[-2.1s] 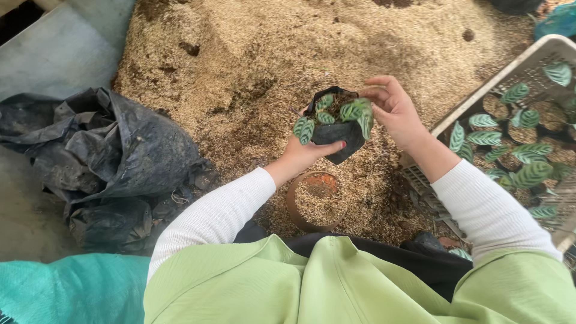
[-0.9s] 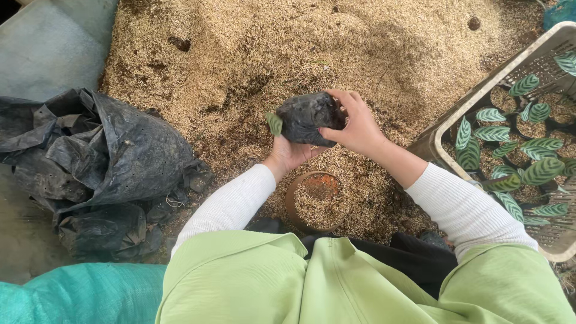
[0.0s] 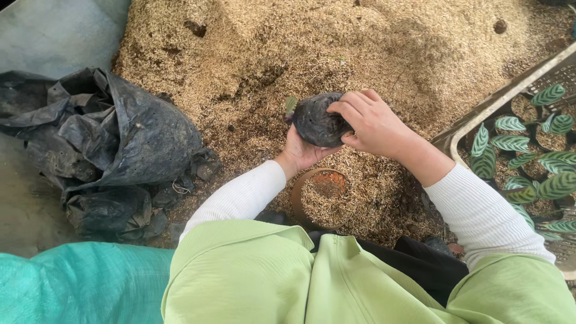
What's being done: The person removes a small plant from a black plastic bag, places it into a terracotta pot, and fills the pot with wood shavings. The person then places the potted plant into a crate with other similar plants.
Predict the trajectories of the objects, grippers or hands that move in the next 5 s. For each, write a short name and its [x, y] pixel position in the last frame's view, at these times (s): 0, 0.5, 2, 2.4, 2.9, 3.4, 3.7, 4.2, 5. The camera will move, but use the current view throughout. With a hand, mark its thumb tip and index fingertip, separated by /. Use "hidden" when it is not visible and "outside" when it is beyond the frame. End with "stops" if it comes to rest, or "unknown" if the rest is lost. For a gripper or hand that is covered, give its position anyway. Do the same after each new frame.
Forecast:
small plant with striped leaves: [291, 108] [298, 121] [357, 111] [354, 113] [359, 115] [358, 118] [357, 121] [335, 115] [369, 118]
small black plastic nursery bag: [321, 119] [323, 108] [413, 219] stops
left hand: [301, 112]/[328, 114] [297, 108]/[330, 108] [353, 127]/[341, 113] [351, 129]/[344, 122] [349, 127]/[344, 126] [344, 128]/[343, 127] [348, 128]/[348, 123] [344, 126]/[342, 123] [309, 141]/[317, 133]
right hand: [347, 134]/[332, 108] [342, 90]/[331, 84] [367, 125]/[367, 113] [362, 138]/[371, 106] [353, 136]/[354, 123] [351, 130]/[352, 118] [354, 136]/[354, 118] [356, 140]/[352, 123] [366, 133]/[369, 134]

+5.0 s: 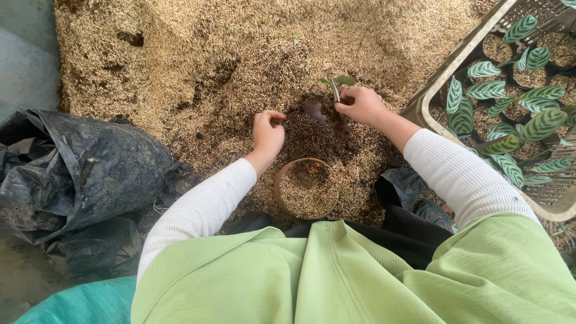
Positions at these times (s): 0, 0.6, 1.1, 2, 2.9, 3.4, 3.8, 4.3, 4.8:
small plant with striped leaves: [333, 93] [319, 105] [314, 98] [311, 101] [317, 91] [338, 76] [349, 116] [357, 126] [365, 122]
left hand: [277, 129]/[283, 119] [314, 123]/[313, 113] [309, 118]/[306, 113] [310, 117]/[312, 111] [306, 103]/[309, 102] [294, 85]/[297, 85] [327, 140]/[329, 139] [351, 147]/[355, 139] [349, 139]/[355, 136]
right hand: [333, 109]/[337, 109] [323, 124]/[320, 117] [323, 117]/[321, 112] [319, 117]/[316, 111] [320, 101]/[318, 96] [338, 79]/[342, 75] [355, 128]/[356, 127] [359, 136]/[357, 131] [368, 130]/[368, 128]

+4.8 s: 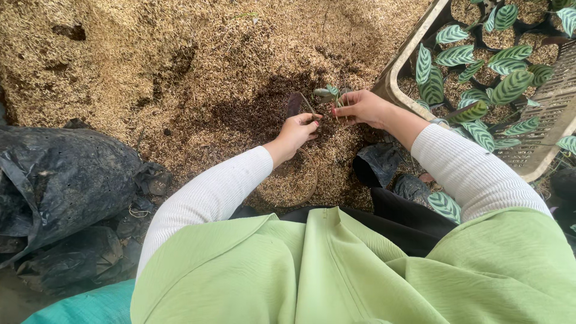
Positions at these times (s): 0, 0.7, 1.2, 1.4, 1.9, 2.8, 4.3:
small plant with striped leaves: [328, 103] [327, 105] [328, 108] [324, 106] [305, 129] stops
teal woven sack: [90, 306] [90, 306] [90, 306] [90, 306] [90, 306] [90, 306] outside
left hand: [317, 123]/[323, 118] [322, 138]/[316, 110] [278, 125]/[281, 123] [247, 127]/[249, 128] [139, 175]/[133, 167] [137, 267]/[137, 267] outside
right hand: [335, 111]/[335, 109] [326, 122]/[325, 110] [343, 114]/[345, 110] [343, 105]/[338, 90] [333, 113]/[325, 94] [342, 125]/[334, 118] outside

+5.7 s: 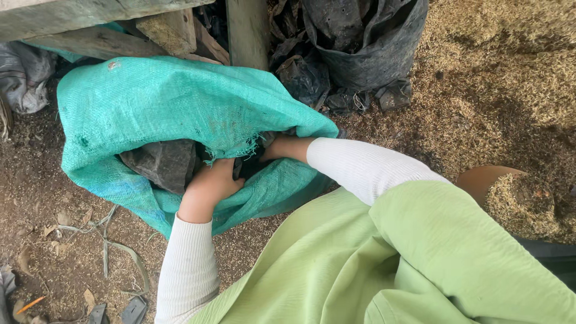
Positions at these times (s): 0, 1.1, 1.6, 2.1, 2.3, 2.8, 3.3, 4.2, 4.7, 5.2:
teal woven sack: [198, 140] [201, 130] [198, 132] [209, 166] [227, 178] [225, 144] [220, 135] [222, 126] stops
bunch of crumpled black plastic bags: [255, 157] [240, 147] [227, 126] [289, 89] [384, 87] [417, 135] [415, 114] stops
bunch of crumpled black plastic bags: hidden hidden hidden hidden hidden hidden hidden [264, 129] [263, 139] [262, 141]
left hand: [243, 183]/[236, 151] [237, 173]/[218, 137] [222, 154]/[174, 111] [231, 150]/[213, 128] [260, 147]/[250, 135] [257, 139]/[261, 127] [245, 151]/[240, 129] [237, 139]/[238, 110] [240, 138]/[236, 123] [240, 141]/[239, 125]
right hand: [262, 171]/[253, 142] [256, 143]/[251, 124] [227, 124]/[228, 111] [327, 28]/[331, 15] [436, 56]/[450, 33] [412, 141]/[446, 112] [250, 153]/[249, 154] [271, 163]/[259, 149] [280, 142]/[279, 123] [274, 141]/[272, 120]

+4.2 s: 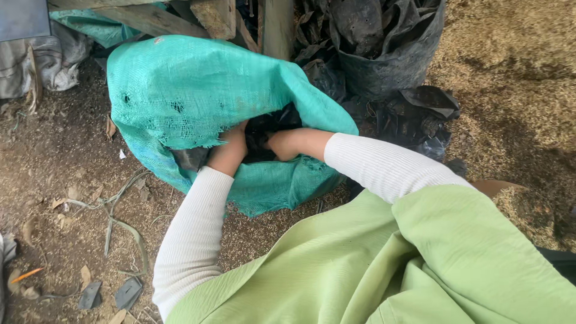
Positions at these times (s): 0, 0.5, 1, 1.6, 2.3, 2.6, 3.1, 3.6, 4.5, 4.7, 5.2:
teal woven sack: [229, 121] [231, 119] [232, 120] [236, 121] [236, 128] [236, 129] [223, 179] [430, 151] stops
bunch of crumpled black plastic bags: [272, 128] [269, 137] [268, 140] [267, 137] [265, 132] [258, 134] [453, 84] [508, 163] [544, 142] stops
small black plastic nursery bag: hidden hidden hidden hidden hidden hidden hidden hidden hidden [477, 109] outside
left hand: [243, 135]/[247, 106] [246, 135]/[243, 119] [246, 138]/[246, 121] [251, 134]/[251, 116] [245, 130]/[244, 112] [248, 131]/[248, 114] [273, 178]/[268, 172] [482, 153]/[474, 137] [482, 96]/[477, 92] [485, 95]/[482, 85] outside
right hand: [275, 163]/[264, 148] [285, 142]/[286, 123] [280, 140]/[280, 119] [282, 144]/[282, 122] [273, 139]/[275, 107] [274, 141]/[275, 120] [487, 88]/[502, 54] [472, 181]/[503, 156] outside outside outside

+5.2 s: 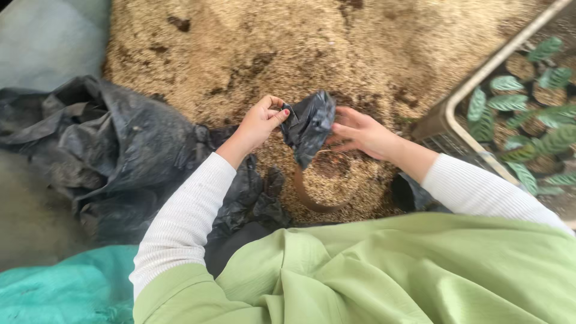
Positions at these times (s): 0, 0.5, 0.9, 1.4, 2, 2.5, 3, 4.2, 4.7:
small plant with striped leaves: [403, 121] [403, 121] [403, 121] [403, 121] [392, 122] [385, 122] [400, 114] [404, 117] [404, 117]
small black plastic nursery bag: [309, 124] [342, 116] [347, 127] [343, 129] [344, 103] [302, 105] [249, 127] [257, 169] [256, 174]
left hand: [287, 112]/[285, 107] [319, 96]/[316, 98] [330, 117]/[329, 107] [321, 120]/[330, 107] [323, 113]/[334, 91] [280, 110]/[287, 91] [233, 127]/[235, 123] [237, 156]/[253, 159] [233, 163]/[250, 167]
right hand: [337, 126]/[332, 114] [375, 103]/[377, 93] [366, 124]/[363, 108] [363, 132]/[358, 109] [353, 132]/[341, 121] [378, 131]/[394, 129] [407, 121]/[412, 122] [298, 134]/[290, 113] [301, 111]/[306, 86]

